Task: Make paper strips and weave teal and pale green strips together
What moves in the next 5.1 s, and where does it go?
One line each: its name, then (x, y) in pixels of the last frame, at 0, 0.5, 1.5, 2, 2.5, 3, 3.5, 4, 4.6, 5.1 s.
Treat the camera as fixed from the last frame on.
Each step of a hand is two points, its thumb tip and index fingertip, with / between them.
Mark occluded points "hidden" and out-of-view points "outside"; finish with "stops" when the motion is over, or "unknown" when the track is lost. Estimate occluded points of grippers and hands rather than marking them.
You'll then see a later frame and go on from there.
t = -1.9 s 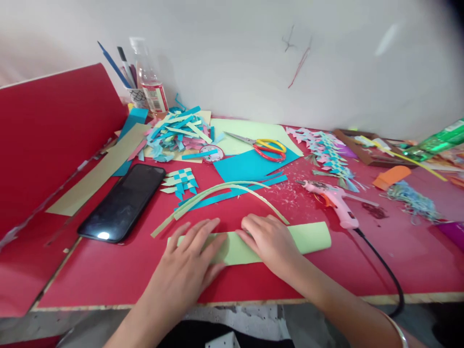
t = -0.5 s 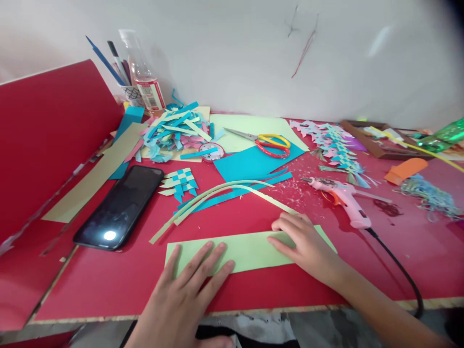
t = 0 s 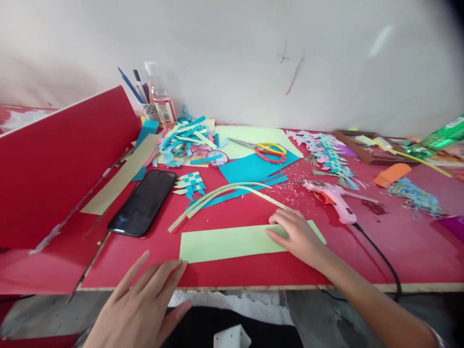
pale green paper strip: (250, 241) (251, 241) (251, 242) (257, 238) (217, 252) (209, 257) (210, 258) (219, 255) (221, 256) (228, 250)
left hand: (185, 306)/(187, 269) (255, 302)/(257, 253) (203, 320)/(209, 264) (260, 263)/(256, 231) (267, 259)/(260, 234) (246, 239)/(244, 240) (262, 266)/(269, 246) (217, 328)/(235, 273) (154, 327)/(166, 282) (251, 312)/(261, 269)
right hand: (268, 229)/(272, 229) (268, 229)/(271, 228) (316, 276)/(308, 246) (289, 245)/(288, 219) (283, 252)/(282, 241) (276, 237)/(280, 243) (277, 234)/(277, 239) (277, 236)/(276, 238) (282, 237)/(281, 239) (288, 232)/(287, 234)

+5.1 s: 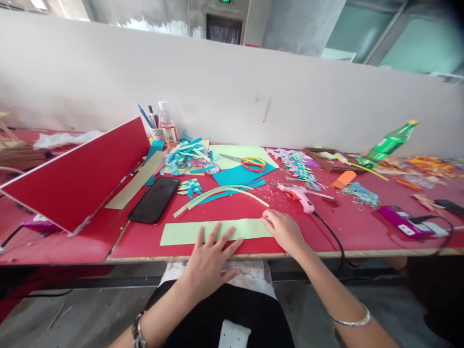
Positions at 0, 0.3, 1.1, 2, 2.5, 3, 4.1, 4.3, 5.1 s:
pale green paper strip: (221, 230) (223, 228) (223, 229) (236, 242) (210, 237) (220, 244) (259, 234) (251, 242) (225, 253)
left hand: (237, 266)/(244, 237) (239, 265)/(243, 235) (181, 265)/(185, 239) (230, 235)/(220, 238) (196, 224)/(190, 230) (212, 227)/(208, 231) (166, 208)/(158, 214) (208, 236)/(212, 208) (214, 240)/(199, 256)
right hand: (265, 217)/(265, 219) (251, 243)/(243, 227) (273, 257)/(270, 228) (242, 234)/(241, 240) (278, 225)/(275, 230) (238, 226)/(236, 233) (269, 226)/(272, 236) (260, 233)/(260, 242) (275, 236)/(276, 244)

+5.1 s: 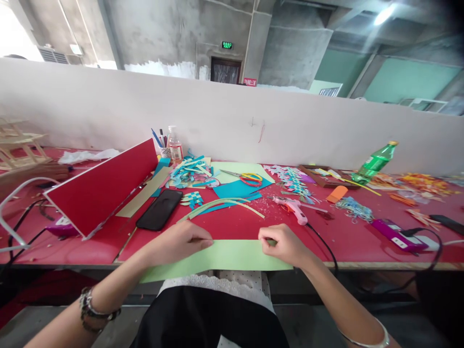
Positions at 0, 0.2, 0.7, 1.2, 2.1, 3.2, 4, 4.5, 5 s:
pale green paper strip: (221, 255) (200, 248) (219, 238) (238, 234) (231, 240) (216, 232) (230, 220) (227, 236) (238, 239)
left hand: (211, 242)/(198, 256) (197, 234)/(184, 249) (215, 229)/(216, 234) (183, 213)/(175, 219) (227, 226)/(223, 235) (207, 220)/(204, 227) (212, 202)/(213, 193) (218, 206)/(203, 175) (241, 212)/(238, 178)
right hand: (267, 242)/(267, 249) (282, 236)/(284, 243) (232, 234)/(233, 241) (255, 224)/(265, 236) (241, 225)/(239, 233) (229, 225)/(231, 234) (237, 218)/(231, 221) (232, 211)/(239, 204) (228, 190)/(234, 186)

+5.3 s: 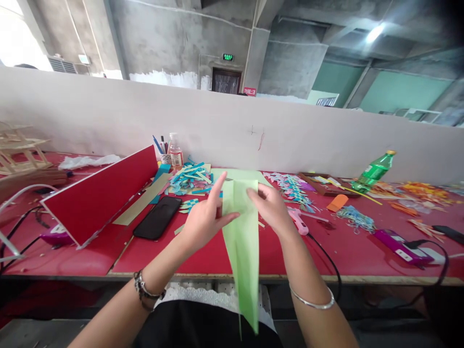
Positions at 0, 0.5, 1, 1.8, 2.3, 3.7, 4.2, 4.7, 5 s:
pale green paper strip: (243, 242) (219, 245) (231, 253) (222, 262) (225, 263) (228, 263) (225, 260) (226, 259) (228, 257)
left hand: (236, 213)/(223, 174) (222, 188)/(225, 189) (230, 192)/(230, 197) (223, 193)/(219, 203) (224, 207)/(224, 211) (216, 203)/(210, 216) (218, 210)/(206, 225) (222, 216)/(217, 226) (220, 218)/(217, 230)
right hand: (248, 189)/(245, 193) (236, 190)/(236, 204) (235, 190)/(233, 201) (235, 196)/(243, 209) (237, 196)/(239, 206) (243, 207)/(238, 215) (237, 217)/(233, 216) (233, 225)/(230, 218) (239, 217)/(232, 222)

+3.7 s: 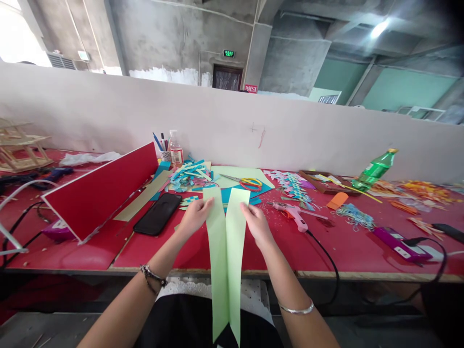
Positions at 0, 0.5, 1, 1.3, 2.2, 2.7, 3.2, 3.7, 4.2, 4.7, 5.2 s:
pale green paper strip: (227, 259) (223, 256) (224, 254) (227, 253) (217, 243) (221, 239) (224, 238) (228, 229) (235, 217) (230, 215) (233, 207)
left hand: (215, 200)/(209, 213) (217, 207)/(205, 221) (221, 213)/(216, 222) (219, 214)/(216, 227) (215, 218)/(206, 230) (214, 214)/(208, 226) (212, 217)/(213, 218) (209, 224)/(202, 240) (210, 225)/(211, 232) (212, 227)/(209, 236) (208, 216)/(206, 224)
right hand: (242, 203)/(237, 212) (236, 214)/(232, 213) (232, 221)/(228, 215) (238, 214)/(231, 218) (232, 225)/(231, 222) (233, 219)/(227, 223) (236, 216)/(234, 225) (230, 226)/(226, 229) (237, 218)/(231, 225) (233, 225)/(236, 241) (237, 216)/(247, 233)

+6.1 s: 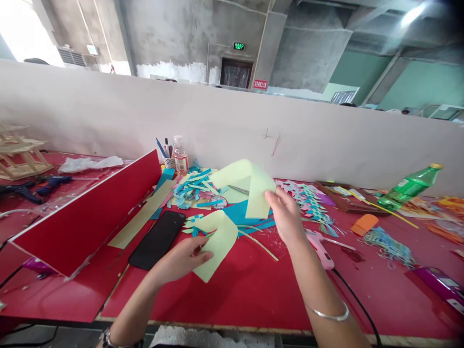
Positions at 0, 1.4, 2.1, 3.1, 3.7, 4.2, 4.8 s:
pale green paper strip: (250, 176) (253, 256) (237, 284) (237, 285) (229, 286) stops
pale green paper strip: (220, 232) (143, 226) (146, 230) stops
left hand: (211, 255)/(208, 259) (122, 246)/(118, 238) (226, 290)/(242, 275) (228, 295)/(231, 296) (215, 283)/(207, 288) (216, 284)/(209, 287) (210, 284)/(201, 288)
right hand: (268, 193)/(260, 185) (260, 273)/(261, 257) (254, 282)/(248, 284) (252, 285)/(249, 295) (241, 281)/(246, 286) (234, 282)/(239, 287) (226, 279)/(231, 285)

